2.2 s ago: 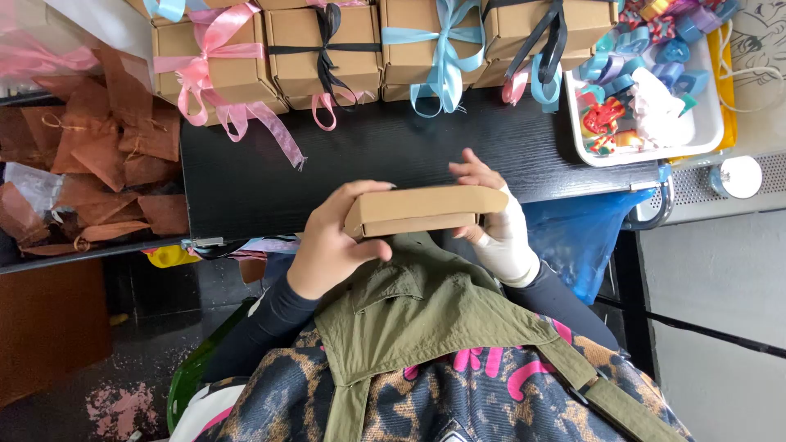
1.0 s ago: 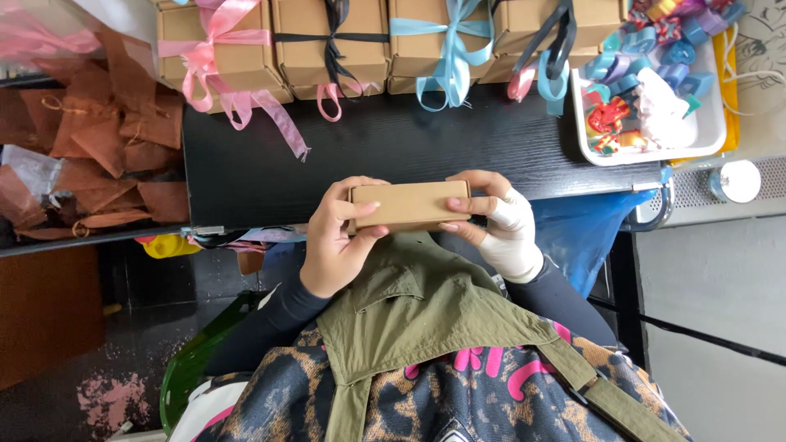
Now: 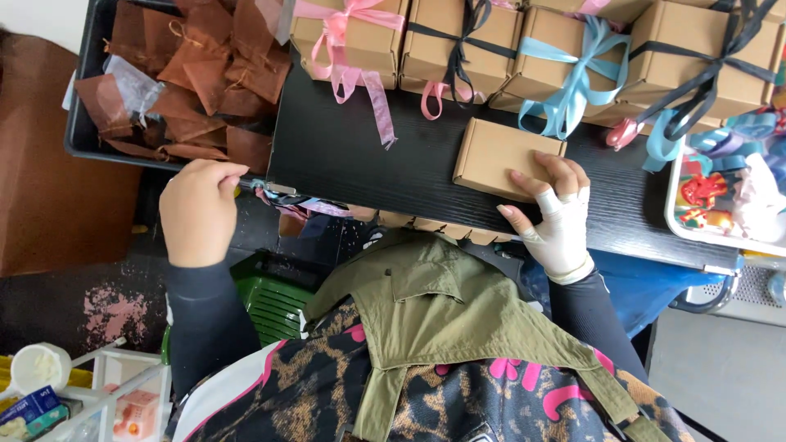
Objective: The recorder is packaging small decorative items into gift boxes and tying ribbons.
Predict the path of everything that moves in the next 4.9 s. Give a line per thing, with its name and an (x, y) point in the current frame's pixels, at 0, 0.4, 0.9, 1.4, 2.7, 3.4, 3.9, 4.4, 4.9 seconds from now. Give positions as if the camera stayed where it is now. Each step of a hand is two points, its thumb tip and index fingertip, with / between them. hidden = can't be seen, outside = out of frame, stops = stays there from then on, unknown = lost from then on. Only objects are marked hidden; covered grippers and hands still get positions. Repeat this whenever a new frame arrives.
light blue satin ribbon: hidden (261, 189) (254, 184) (260, 191) (500, 237) (549, 224) (552, 221) (528, 218) (424, 224)
left hand: (237, 177)/(240, 168) (252, 186)/(248, 176) (239, 179)/(237, 171) (246, 202)/(239, 200) (408, 203)/(423, 178) (443, 208)/(436, 201) (423, 208)/(433, 205) (396, 237)/(416, 223) (372, 218)/(387, 216)
right hand: (498, 209)/(516, 176) (499, 205)/(515, 177) (497, 207)/(512, 176) (502, 207)/(515, 176) (595, 288)/(610, 274) (673, 249)/(694, 221) (681, 240)/(703, 215) (626, 250)/(628, 219) (520, 208)/(557, 132)

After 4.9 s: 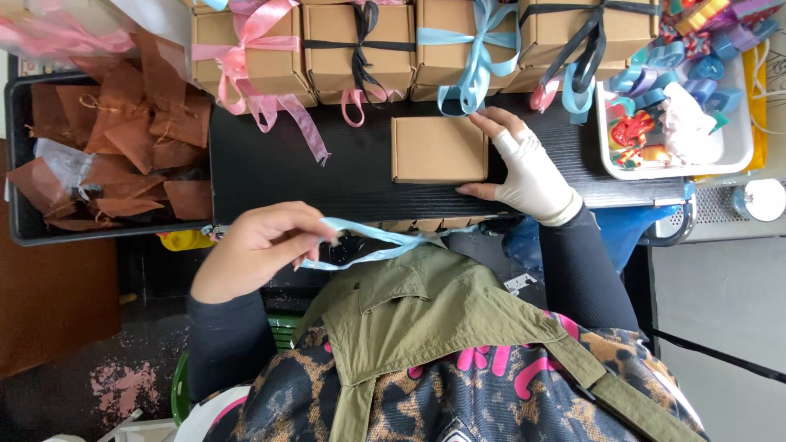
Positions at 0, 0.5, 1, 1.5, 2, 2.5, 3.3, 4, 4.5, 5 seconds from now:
small brown cardboard box: (440, 149) (415, 167) (415, 207) (404, 193) (410, 187) (416, 167) (429, 193) (417, 199) (430, 185) (435, 175)
light blue satin ribbon: (368, 236) (385, 230) (423, 204) (461, 178) (466, 185) (451, 214) (481, 175) (495, 184) (485, 188) (488, 170)
left hand: (316, 243)/(329, 238) (359, 204)/(391, 218) (383, 193)/(397, 162) (386, 176)/(370, 146) (397, 174)/(341, 114) (479, 256)/(474, 129) (426, 249)/(469, 163) (415, 249)/(450, 181) (446, 247)/(459, 168) (451, 205)/(476, 166)
right hand: (462, 194)/(473, 115) (424, 228)/(464, 169) (450, 190)/(418, 184) (482, 165)/(484, 187) (480, 177)/(497, 177) (427, 233)/(431, 204) (520, 150)/(491, 150) (557, 194)/(563, 148) (541, 217)/(539, 156) (396, 261)/(364, 232)

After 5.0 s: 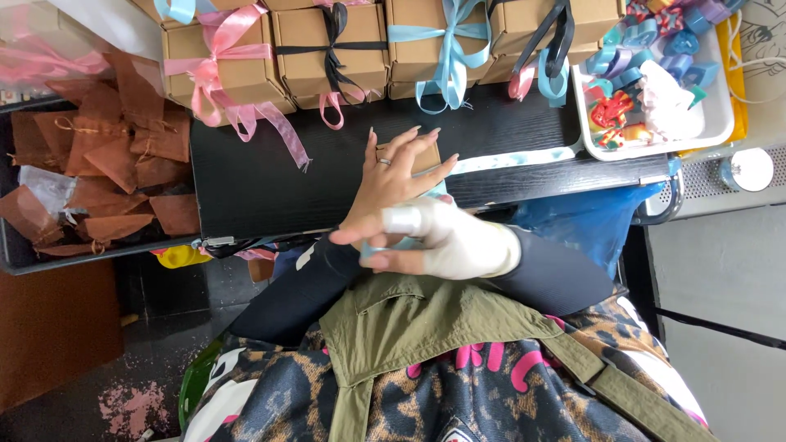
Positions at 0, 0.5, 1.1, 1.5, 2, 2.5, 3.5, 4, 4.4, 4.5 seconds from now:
small brown cardboard box: (415, 174) (418, 175) (429, 195) (434, 203) (441, 189) (444, 198) (480, 190) (498, 195) (492, 194) (485, 194)
light blue satin ribbon: (467, 166) (470, 164) (404, 207) (414, 211) (429, 206) (434, 201) (453, 189) (455, 196) (457, 195) (460, 189)
left hand: (436, 202)/(457, 162) (448, 207)/(461, 158) (441, 183)/(434, 124) (436, 180)/(422, 120) (406, 187)/(418, 146) (408, 191)/(420, 151) (378, 215)/(402, 198) (363, 194)/(425, 183) (368, 201)/(430, 187) (380, 203)/(433, 183)
right hand: (378, 266)/(342, 240) (376, 257)/(346, 239) (445, 170)/(458, 170) (429, 168)/(440, 122) (446, 200)/(479, 197) (468, 216)/(469, 220) (532, 193)/(521, 208) (546, 192)/(544, 218) (546, 192)/(532, 205) (540, 191)/(518, 199)

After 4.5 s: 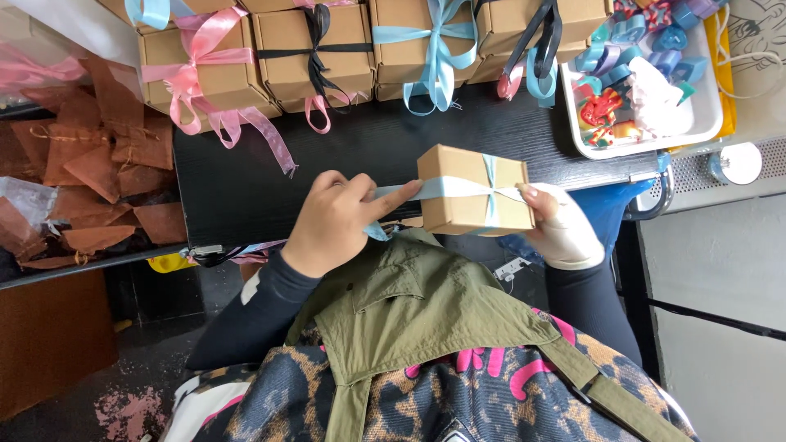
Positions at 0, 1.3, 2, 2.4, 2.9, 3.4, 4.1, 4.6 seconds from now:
small brown cardboard box: (474, 192) (447, 194) (401, 194) (403, 188) (408, 178) stops
light blue satin ribbon: (448, 188) (447, 198) (405, 203) (407, 187) (421, 175) (438, 167) (407, 174) (413, 172)
left hand: (367, 204)/(419, 182) (367, 195)/(385, 167) (384, 200)/(370, 159) (387, 183)/(352, 128) (393, 172)/(356, 123) (452, 224)/(451, 189) (310, 158)/(299, 119) (411, 185)/(399, 176)
right hand: (529, 188)/(508, 196) (497, 195)/(470, 194) (442, 206)/(454, 205) (443, 180)/(459, 191) (442, 156)/(459, 174) (455, 143)/(465, 171) (452, 145)/(445, 172) (454, 149)/(445, 174)

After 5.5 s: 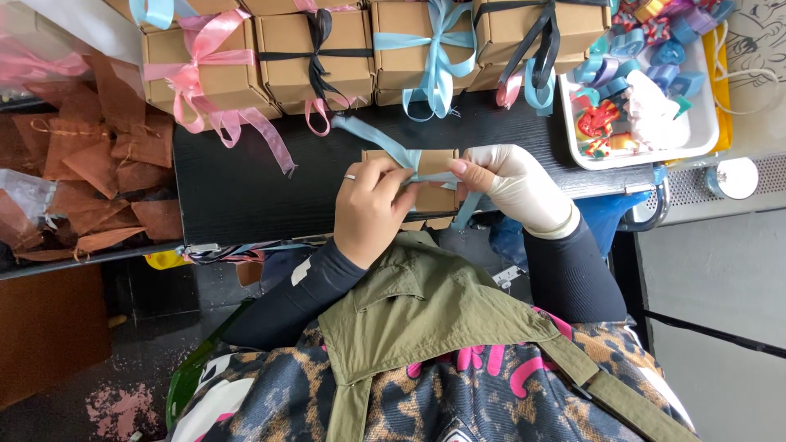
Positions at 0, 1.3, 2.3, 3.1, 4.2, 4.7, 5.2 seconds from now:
small brown cardboard box: (411, 182) (420, 193) (427, 178) (429, 185) (409, 182) (410, 189) (410, 189)
light blue satin ribbon: (418, 173) (420, 161) (429, 164) (436, 175) (409, 181) (401, 183) (404, 187)
left hand: (414, 188)/(409, 173) (421, 179)/(404, 185) (430, 166)/(423, 173) (432, 172)/(421, 179) (396, 210)/(409, 137) (380, 207)/(361, 212) (360, 203)/(344, 206)
right hand: (457, 167)/(461, 193) (415, 207)/(423, 200) (441, 190)/(442, 186) (437, 226)/(449, 212) (431, 229)/(446, 223) (424, 170)/(417, 161) (444, 192)/(415, 181)

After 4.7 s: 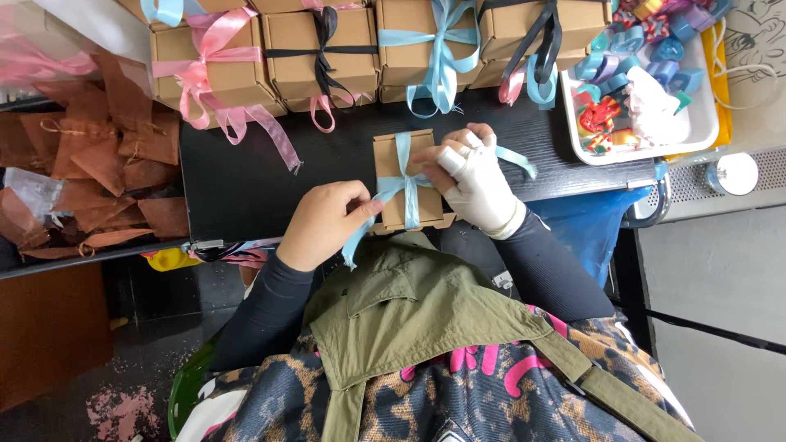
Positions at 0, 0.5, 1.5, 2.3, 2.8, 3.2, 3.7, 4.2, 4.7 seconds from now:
small brown cardboard box: (408, 180) (408, 180) (408, 180) (408, 180) (408, 180) (408, 180) (408, 180) (421, 193) (422, 185)
light blue satin ribbon: (403, 183) (405, 187) (411, 189) (419, 196) (408, 185) (406, 191) (413, 192) stops
left hand: (382, 206)/(363, 211) (361, 203)/(346, 206) (405, 194)/(401, 183) (403, 192)/(426, 170) (403, 187)/(410, 176) (404, 187)/(409, 183) (417, 193)/(407, 151) (384, 196)/(352, 146) (377, 213)/(343, 162)
right hand: (425, 170)/(418, 161) (445, 192)/(416, 180) (442, 187)/(430, 177) (435, 159)/(430, 181) (405, 223)/(425, 225) (424, 193)/(434, 185) (416, 195)/(426, 176) (435, 181)/(455, 195) (434, 172)/(452, 169)

